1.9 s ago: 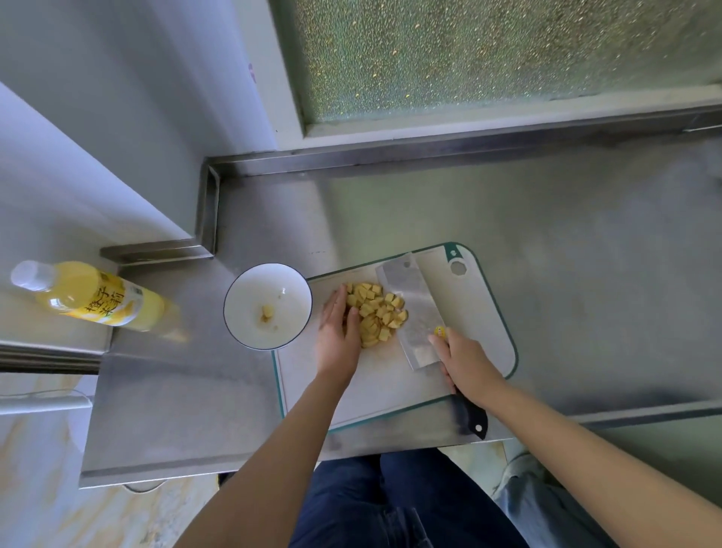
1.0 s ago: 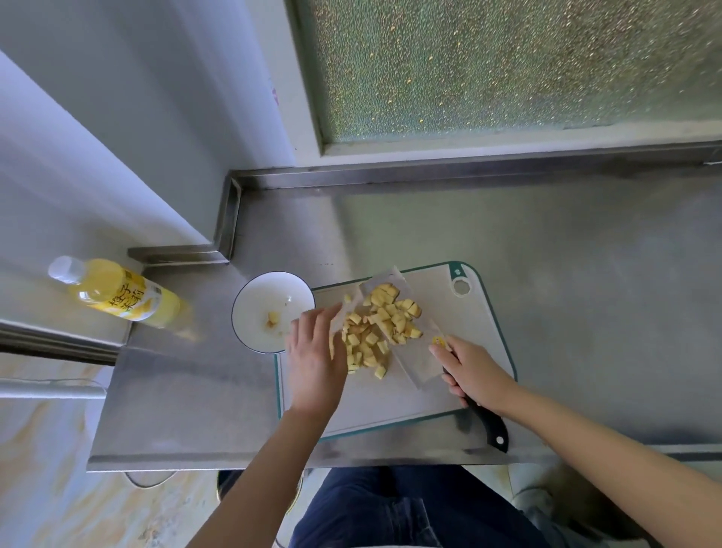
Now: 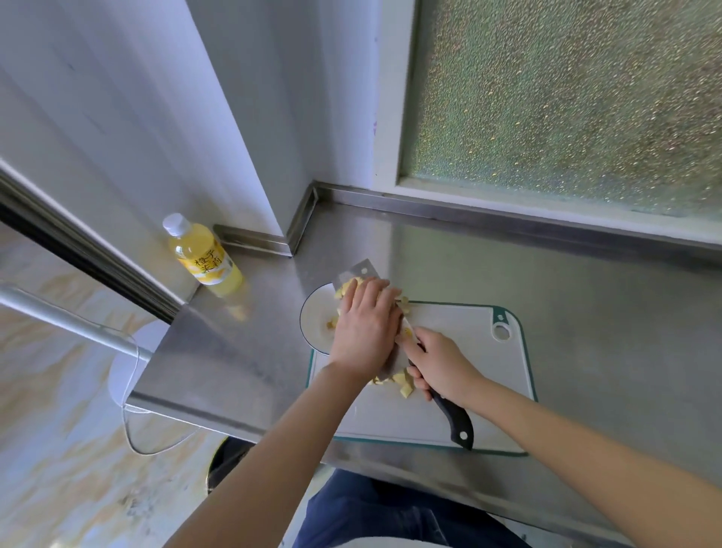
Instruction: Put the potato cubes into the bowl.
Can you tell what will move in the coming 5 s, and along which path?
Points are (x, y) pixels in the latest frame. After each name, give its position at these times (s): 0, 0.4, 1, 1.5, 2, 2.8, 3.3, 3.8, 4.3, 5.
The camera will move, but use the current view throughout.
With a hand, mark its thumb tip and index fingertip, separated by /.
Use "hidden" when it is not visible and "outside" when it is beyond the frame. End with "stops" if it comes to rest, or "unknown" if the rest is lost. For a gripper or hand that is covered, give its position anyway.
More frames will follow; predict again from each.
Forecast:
cleaver with black handle: (394, 340) (393, 342) (408, 333) (410, 334) (431, 317) (448, 348) (444, 352) (466, 344) (468, 378) (442, 391)
bunch of potato cubes: (367, 298) (345, 296) hidden hidden (337, 313) stops
left hand: (390, 305)/(392, 299) (366, 309)/(366, 316) (391, 307)/(382, 275) (369, 318)/(359, 281) (359, 337)/(354, 323) (349, 348)/(353, 337) (357, 335)/(354, 310) (298, 372)/(288, 359) (294, 367)/(298, 369) (344, 363)/(347, 345)
right hand: (394, 332)/(411, 354) (397, 338)/(415, 359) (416, 329)/(437, 347) (418, 334)/(441, 350) (440, 314)/(456, 334) (481, 367)/(463, 353) (496, 380)/(466, 363) (485, 370)/(484, 365) (477, 401)/(484, 408) (448, 416)/(448, 416)

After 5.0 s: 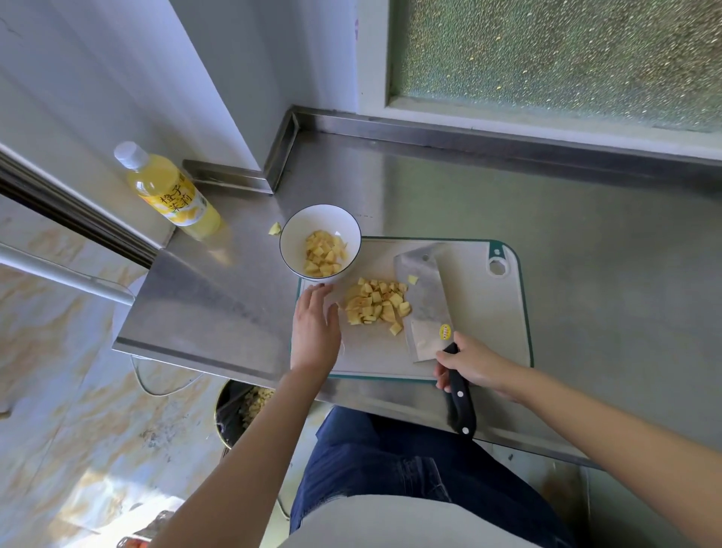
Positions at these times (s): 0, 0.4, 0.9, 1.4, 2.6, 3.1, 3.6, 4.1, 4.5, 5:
cleaver with black handle: (432, 328) (399, 326) (400, 329) (392, 278) (363, 246) (376, 244) (379, 258) (395, 259) (384, 248) (455, 260)
bunch of potato cubes: (377, 303) (377, 299) (386, 294) (379, 228) (339, 192) (347, 186) (327, 204) (323, 221) (318, 236) (318, 236)
left hand: (331, 303)/(333, 285) (360, 299)/(355, 278) (376, 297)/(371, 274) (385, 239)/(370, 216) (371, 248)/(374, 215) (339, 253)/(324, 222) (365, 233)/(362, 214) (347, 230)/(342, 197) (335, 253)/(319, 226) (385, 311)/(395, 294)
right hand: (438, 352)/(437, 352) (403, 349)/(406, 349) (399, 352)/(394, 342) (381, 305)/(380, 301) (360, 272)/(357, 264) (383, 272)/(381, 272) (390, 283)/(386, 281) (407, 282)/(406, 284) (397, 275)/(391, 274) (461, 284)/(463, 286)

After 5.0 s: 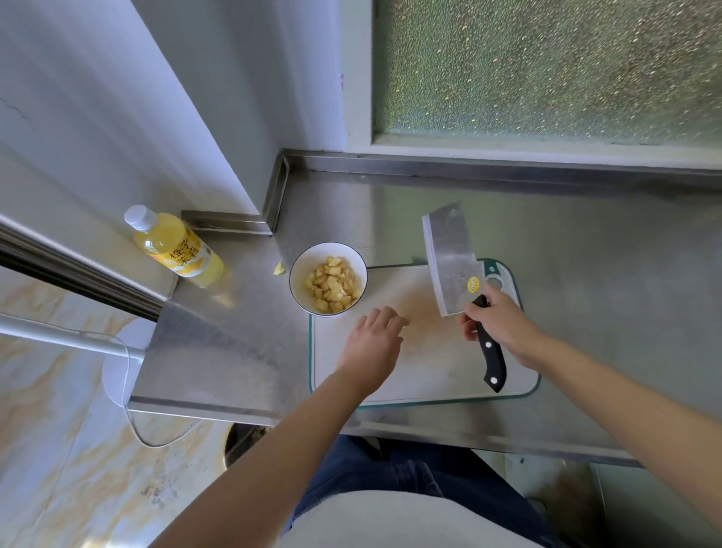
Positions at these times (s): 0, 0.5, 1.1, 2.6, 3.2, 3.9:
cleaver with black handle: (460, 285) (455, 313) (437, 334) stops
white bowl with dark rim: (328, 279) (328, 279) (328, 279) (363, 264) (357, 241) (343, 223)
bunch of potato cubes: (332, 287) (332, 287) hidden (360, 269) (355, 247) (341, 231)
bunch of potato cubes: (333, 282) (333, 282) hidden (358, 263) (353, 243) (342, 228)
left hand: (398, 339)/(406, 321) (399, 323)/(394, 314) (355, 276)/(348, 277) (276, 273)/(284, 271) (288, 265)/(290, 247) (310, 307)/(305, 298)
right hand: (468, 306)/(471, 308) (465, 335)/(467, 336) (443, 356)/(449, 362) (393, 277)/(388, 268) (385, 257)/(383, 249) (373, 247)/(383, 245)

